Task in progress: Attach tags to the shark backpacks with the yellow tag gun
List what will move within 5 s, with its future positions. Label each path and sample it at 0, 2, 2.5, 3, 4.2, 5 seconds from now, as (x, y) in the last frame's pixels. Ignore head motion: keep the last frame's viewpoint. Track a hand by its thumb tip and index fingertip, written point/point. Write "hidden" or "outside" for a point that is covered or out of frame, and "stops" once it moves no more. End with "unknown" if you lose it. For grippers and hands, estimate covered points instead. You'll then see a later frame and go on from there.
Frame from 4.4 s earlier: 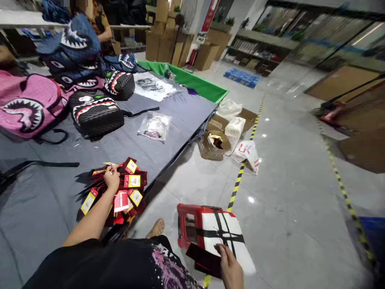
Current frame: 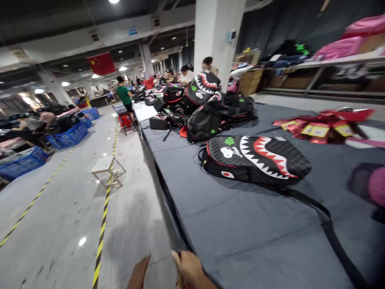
yellow gun with thin nozzle: hidden (217, 209) (216, 198) (225, 232) (187, 158) (184, 143)
black checkered shark backpack with red lining: (256, 160) (226, 155) (199, 166) (198, 181) (190, 159) (191, 153)
left hand: (155, 286)/(155, 262) (215, 169)/(214, 169) (187, 134)/(188, 141) (177, 152)/(176, 156) (175, 147)/(175, 152) (175, 146)/(179, 149)
right hand: (171, 253)/(175, 266) (213, 205)/(202, 211) (213, 198)/(201, 203) (220, 227)/(210, 232) (193, 153)/(194, 161) (183, 141)/(185, 149)

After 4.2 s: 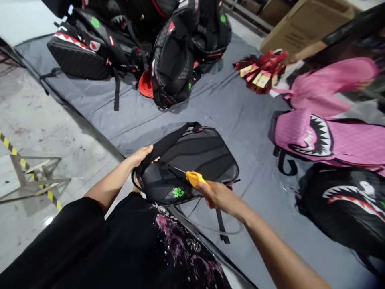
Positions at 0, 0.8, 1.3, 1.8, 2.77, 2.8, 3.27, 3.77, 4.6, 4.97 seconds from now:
yellow gun with thin nozzle: (196, 180) (192, 162) (219, 175) (231, 207) (196, 216) (194, 214) (194, 198) (188, 200) (177, 205) (179, 201)
black checkered shark backpack with red lining: (188, 166) (182, 151) (181, 147) (186, 151) (190, 152) (190, 151) (194, 149) (196, 144) (197, 141) (192, 141)
left hand: (153, 145)/(157, 154) (154, 144)/(160, 143) (178, 175)/(182, 158) (178, 167)/(180, 168) (148, 150)/(152, 154) (148, 150)/(153, 155) (164, 147)/(174, 156) (165, 141)/(178, 152) (171, 138)/(181, 151) (171, 176)/(185, 167)
right hand: (207, 173)/(210, 186) (195, 163)/(197, 175) (221, 171)/(223, 177) (239, 207)/(239, 220) (195, 223)/(196, 224) (193, 222)/(194, 222) (191, 203)/(193, 202) unknown

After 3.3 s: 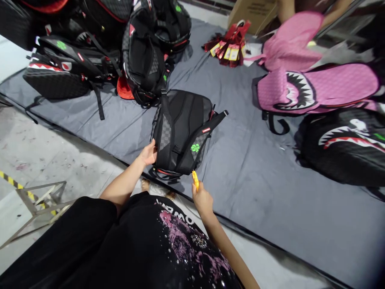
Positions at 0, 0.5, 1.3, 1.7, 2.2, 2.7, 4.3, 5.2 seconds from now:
yellow gun with thin nozzle: (196, 180) (190, 183) (180, 190) (181, 186) (186, 185) (204, 194) (183, 168) (215, 201)
black checkered shark backpack with red lining: (182, 133) (181, 129) (181, 125) (178, 127) (184, 125) (203, 124) (211, 156) (196, 146)
left hand: (154, 140)/(166, 145) (154, 134)/(168, 141) (157, 129)/(170, 139) (168, 165)/(178, 152) (181, 155)/(189, 151) (187, 147)/(188, 150) (215, 148)/(213, 148) (196, 129)/(194, 135)

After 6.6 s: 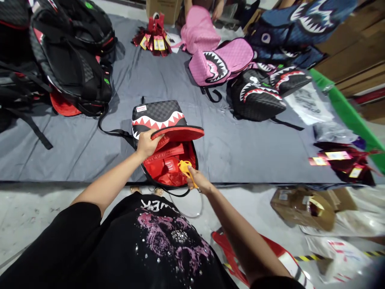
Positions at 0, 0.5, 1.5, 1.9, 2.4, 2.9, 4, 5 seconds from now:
yellow gun with thin nozzle: (185, 169) (169, 162) (169, 161) (169, 161) (168, 161) (173, 160) (203, 152) (202, 150)
black checkered shark backpack with red lining: (166, 143) (166, 143) (160, 136) (165, 133) (167, 134) (163, 135) (169, 139) (171, 138)
left hand: (163, 132)/(160, 138) (158, 115)/(155, 125) (162, 123)/(159, 113) (161, 124)/(159, 114) (161, 124)/(159, 113) (164, 131)/(159, 117) (174, 145)/(166, 126) (168, 141)/(156, 125)
right hand: (187, 163)/(185, 173) (169, 162)/(166, 166) (166, 162)/(169, 163) (166, 158)/(169, 157) (165, 162)/(169, 158) (172, 163)/(177, 160) (206, 157)/(211, 157) (201, 155)/(204, 158)

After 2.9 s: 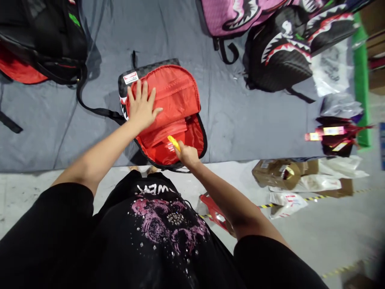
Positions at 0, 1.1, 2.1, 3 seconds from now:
yellow gun with thin nozzle: (174, 144) (210, 134) (211, 134) (206, 139)
black checkered shark backpack with red lining: (164, 115) (173, 122) (175, 121) (164, 122)
left hand: (166, 110)/(159, 88) (179, 129)/(169, 104) (171, 125)/(155, 102) (159, 127)/(146, 111)
right hand: (174, 147)/(179, 142) (212, 141)/(218, 140) (209, 139)/(211, 142) (201, 142)/(208, 141)

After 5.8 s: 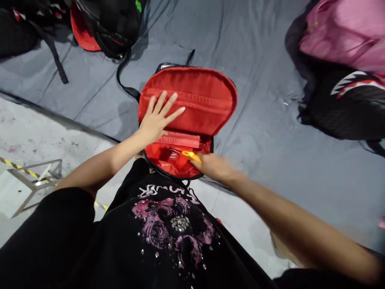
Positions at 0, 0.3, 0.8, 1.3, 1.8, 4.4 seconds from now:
yellow gun with thin nozzle: (191, 157) (164, 145) (179, 143) (191, 154) (179, 173) (208, 144)
black checkered shark backpack with red lining: (183, 120) (181, 117) (178, 110) (183, 109) (197, 107) (319, 128)
black checkered shark backpack with red lining: (108, 26) (108, 26) (108, 26) (108, 26) (108, 26) (156, 78)
left hand: (169, 132)/(184, 108) (175, 121)/(181, 95) (180, 111)/(182, 94) (183, 112)/(185, 95) (193, 107)/(193, 89) (179, 118)/(183, 114)
right hand: (183, 159)/(190, 159) (162, 149)/(168, 149) (174, 146)/(181, 150) (185, 156)/(188, 162) (174, 174)/(172, 176) (206, 141)/(198, 144)

